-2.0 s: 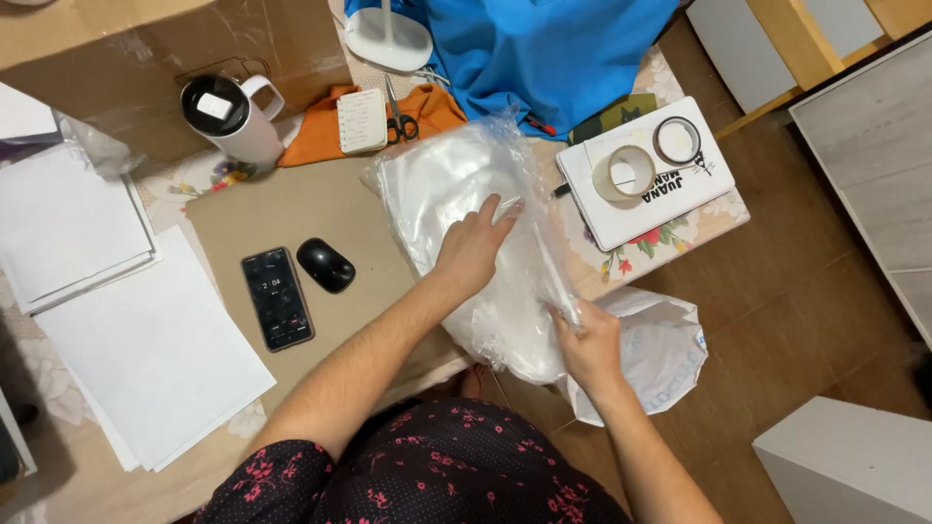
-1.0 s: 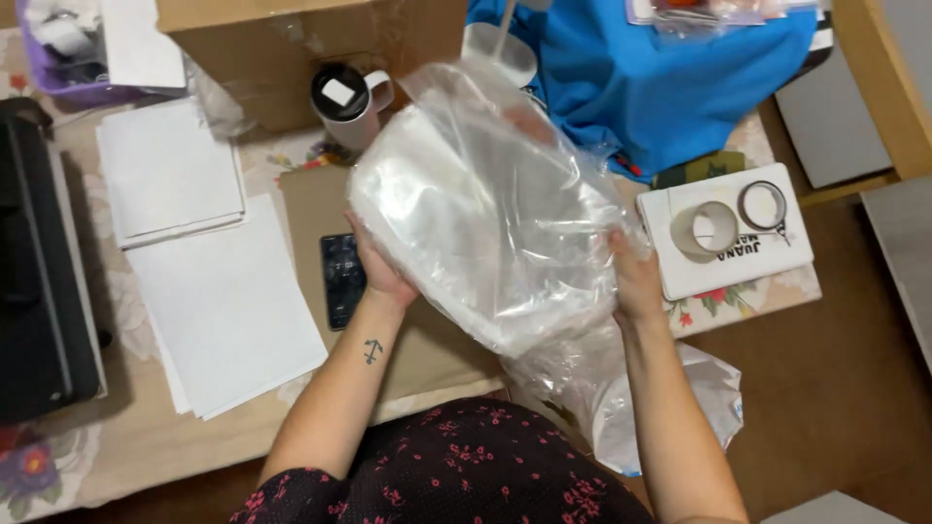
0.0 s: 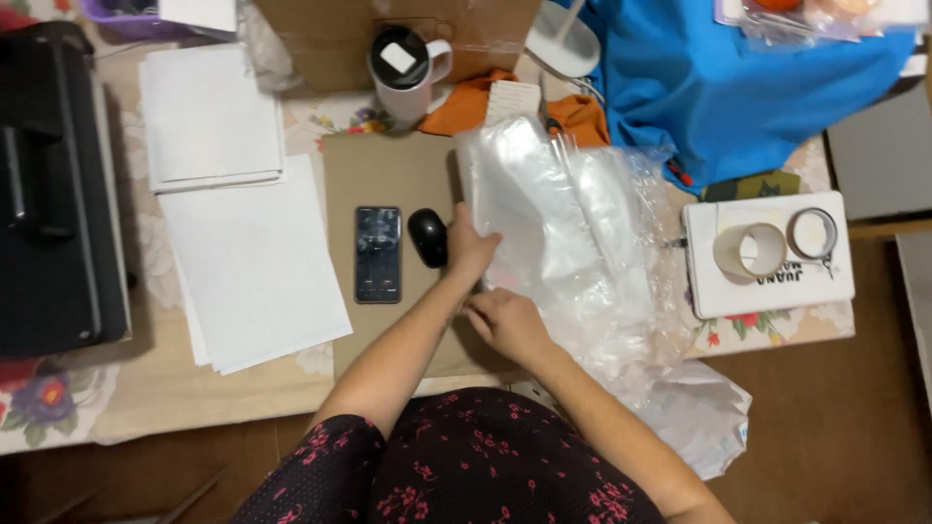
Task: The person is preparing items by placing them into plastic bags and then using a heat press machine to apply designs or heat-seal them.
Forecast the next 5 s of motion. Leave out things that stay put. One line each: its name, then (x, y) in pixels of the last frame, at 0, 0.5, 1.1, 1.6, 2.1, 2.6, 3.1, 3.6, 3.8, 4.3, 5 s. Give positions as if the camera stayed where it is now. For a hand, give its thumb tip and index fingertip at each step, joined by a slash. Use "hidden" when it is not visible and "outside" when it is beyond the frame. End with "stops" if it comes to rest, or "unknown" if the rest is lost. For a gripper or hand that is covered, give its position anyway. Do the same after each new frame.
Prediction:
black smartphone: (377, 253) (375, 251) (386, 260) (556, 86) outside outside stops
black computer mouse: (428, 236) (428, 236) (428, 236) (428, 236) (428, 236) (433, 213) (674, 84) outside outside hidden hidden
left hand: (500, 235)/(477, 214) (507, 221)/(492, 198) (493, 214)/(481, 191) (484, 215)/(470, 197) (491, 231)/(469, 195) (487, 229)/(456, 207) (506, 246)/(473, 231) (498, 239)/(474, 223) (503, 235)/(475, 225) (492, 238)/(470, 228) (489, 226)/(479, 231)
right hand: (465, 315)/(466, 308) (356, 292)/(413, 248) (406, 321)/(421, 263) (558, 168)/(590, 68) unknown

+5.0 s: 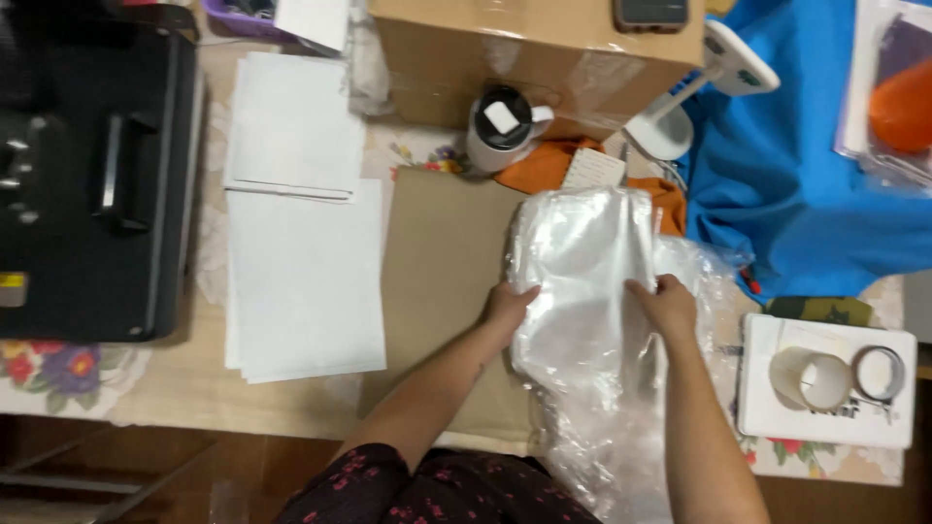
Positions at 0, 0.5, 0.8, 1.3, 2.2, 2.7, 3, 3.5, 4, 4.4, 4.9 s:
stack of clear plastic bags: (582, 288) (466, 280) (454, 278) stops
single clear plastic bag: hidden hidden hidden hidden (441, 316) (624, 319) (611, 323) (632, 351) (447, 478) (448, 467) (540, 315)
left hand: (540, 287)/(527, 288) (421, 262)/(410, 253) (412, 253)/(389, 235) (389, 265)/(384, 243) (389, 276)/(412, 286) (397, 346)/(416, 310) (409, 354)/(447, 332) (413, 352)/(437, 333) (377, 236)/(406, 69) (405, 286)/(451, 158) (408, 156)/(390, 153)
right hand: (625, 280)/(651, 285) (521, 277)/(539, 281) (508, 269)/(531, 263) (384, 355)/(403, 308) (436, 342)/(438, 328) (689, 353)/(694, 346) (670, 340)/(699, 346) (725, 313)/(737, 296) (461, 351)/(413, 337) (428, 310)/(371, 295) (599, 274)/(573, 248)

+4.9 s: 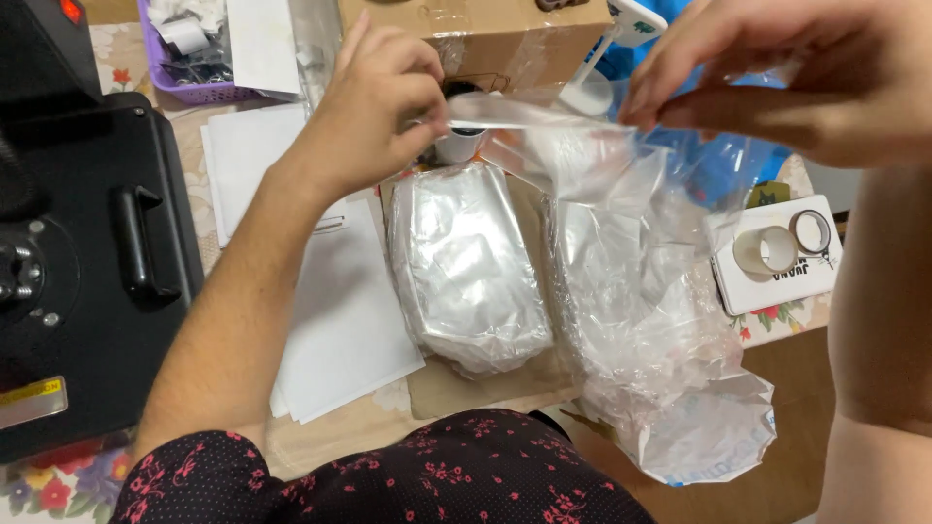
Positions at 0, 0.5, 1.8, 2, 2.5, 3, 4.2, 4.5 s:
single clear plastic bag: (612, 196) (495, 177) (466, 264) (467, 269) (463, 261) (446, 273) (466, 263) (467, 269)
left hand: (446, 134)/(433, 135) (361, 320)/(370, 319) (405, 295)/(397, 295) (378, 279)/(378, 279) (363, 194)/(365, 190) (334, 236)/(324, 223) (472, 340)/(456, 275) (463, 350)/(453, 275)
right hand: (668, 122)/(649, 108) (565, 348)/(540, 340) (548, 327)/(535, 329) (567, 328)/(556, 334) (566, 360)/(541, 359) (565, 339)/(556, 324) (481, 216)/(500, 179) (474, 207)/(497, 172)

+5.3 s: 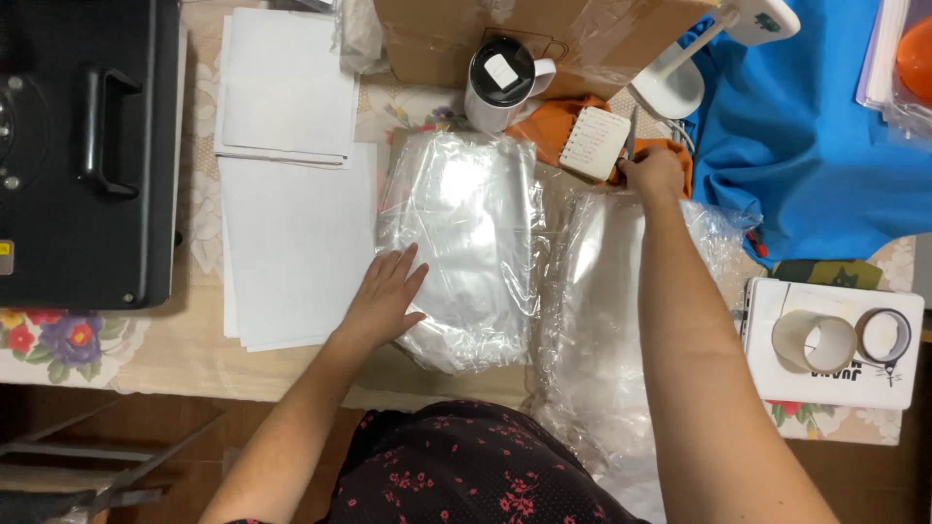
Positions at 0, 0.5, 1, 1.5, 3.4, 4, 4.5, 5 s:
black-handled scissors: (629, 150) (668, 155) (471, 260) (430, 276) (274, 250) stops
black heat press swing head with lever: (29, 146) (29, 146) (29, 146) (29, 146) outside outside outside outside
left hand: (421, 318)/(425, 268) (420, 325)/(409, 275) (414, 322)/(409, 274) (350, 335)/(339, 301) outside outside outside outside
right hand: (621, 168)/(636, 162) (636, 174)/(651, 164) (475, 268)/(482, 254) (457, 289)/(455, 274) outside unknown

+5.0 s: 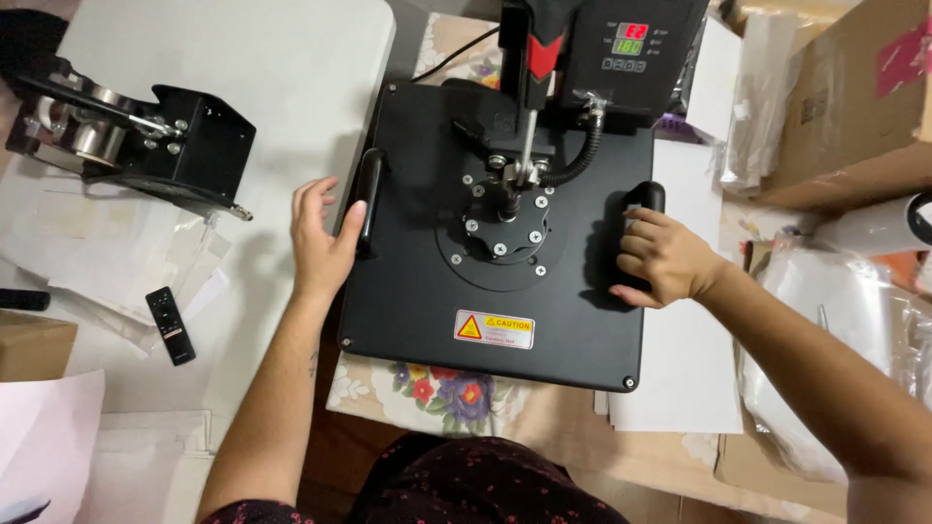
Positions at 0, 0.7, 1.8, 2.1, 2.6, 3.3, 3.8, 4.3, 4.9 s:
black heat press swing head with lever: (502, 233) (362, 114) (368, 101) stops
brown protective sheet: hidden (485, 271) (489, 258) (489, 261) (493, 265) (438, 490) (465, 402) (452, 393) (452, 393)
left hand: (361, 203)/(334, 181) (171, 274)/(142, 259) (378, 209)/(372, 212) (375, 210)/(367, 215) (378, 217)/(368, 219) (244, 450)/(221, 456) (356, 326)/(358, 320) (318, 296)/(327, 298) (334, 268)/(343, 269)
right hand: (610, 289)/(632, 268) (304, 224)/(341, 220) (630, 245)/(637, 245) (624, 248)/(631, 251) (625, 253)/(625, 261) outside (657, 377)/(656, 371) (594, 217)/(559, 241) (591, 218)/(557, 242)

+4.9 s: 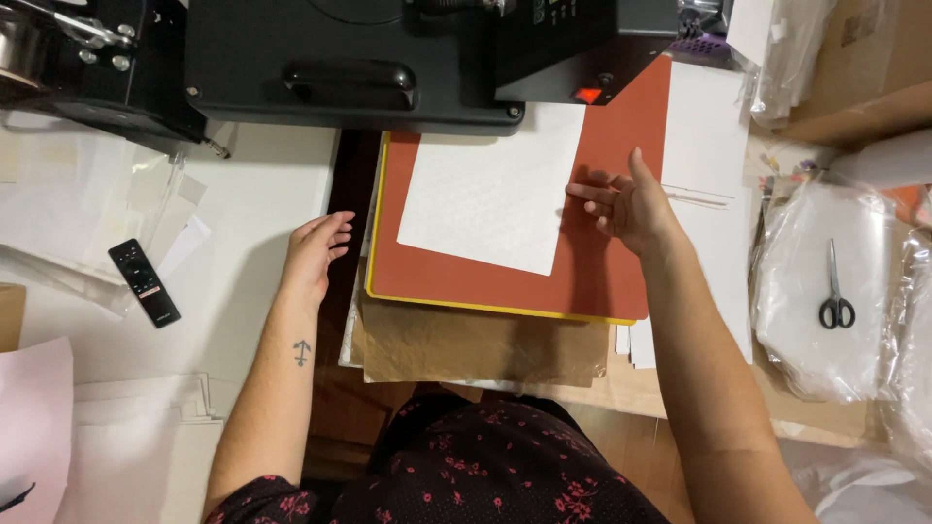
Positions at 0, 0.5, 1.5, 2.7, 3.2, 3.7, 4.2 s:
white paper sheet: (489, 178) (454, 179) (139, 495) stops
white paper sheet: (714, 269) (714, 269) (714, 269) (714, 269) (714, 269) (705, 286) (735, 304)
left hand: (340, 213)/(349, 214) (360, 210)/(358, 214) outside (689, 371)/(698, 311) (685, 333)/(641, 297) (696, 316)/(634, 295) (698, 324)/(635, 301)
right hand: (638, 150)/(594, 178) (593, 154)/(550, 181) (367, 313)/(365, 315) (724, 335)/(734, 319) (730, 328)/(749, 311) (733, 319)/(748, 311) (753, 328)/(747, 330)

